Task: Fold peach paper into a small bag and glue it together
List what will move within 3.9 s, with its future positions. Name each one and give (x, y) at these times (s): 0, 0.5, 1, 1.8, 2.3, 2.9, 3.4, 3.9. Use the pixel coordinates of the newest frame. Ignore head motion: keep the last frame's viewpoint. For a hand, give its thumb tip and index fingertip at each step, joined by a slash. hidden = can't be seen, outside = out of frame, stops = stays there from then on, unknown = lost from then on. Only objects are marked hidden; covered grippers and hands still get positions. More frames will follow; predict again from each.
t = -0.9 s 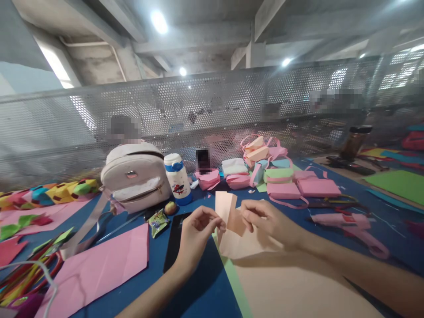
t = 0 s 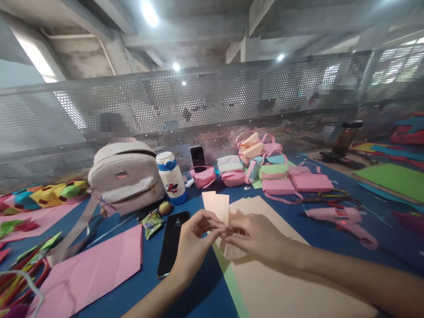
folded peach paper: (225, 231) (226, 231) (225, 231) (226, 232) (228, 236) (229, 240) (241, 267) (244, 266)
left hand: (226, 226)/(218, 224) (226, 230)/(223, 233) (233, 238)/(226, 239) (224, 233)/(227, 243) unknown
right hand: (222, 238)/(231, 242) (227, 233)/(233, 238) (226, 234)/(238, 240) (229, 236)/(236, 241) (234, 243)/(240, 247) (241, 260)/(235, 263) (236, 257)/(210, 255) (237, 234)/(234, 188)

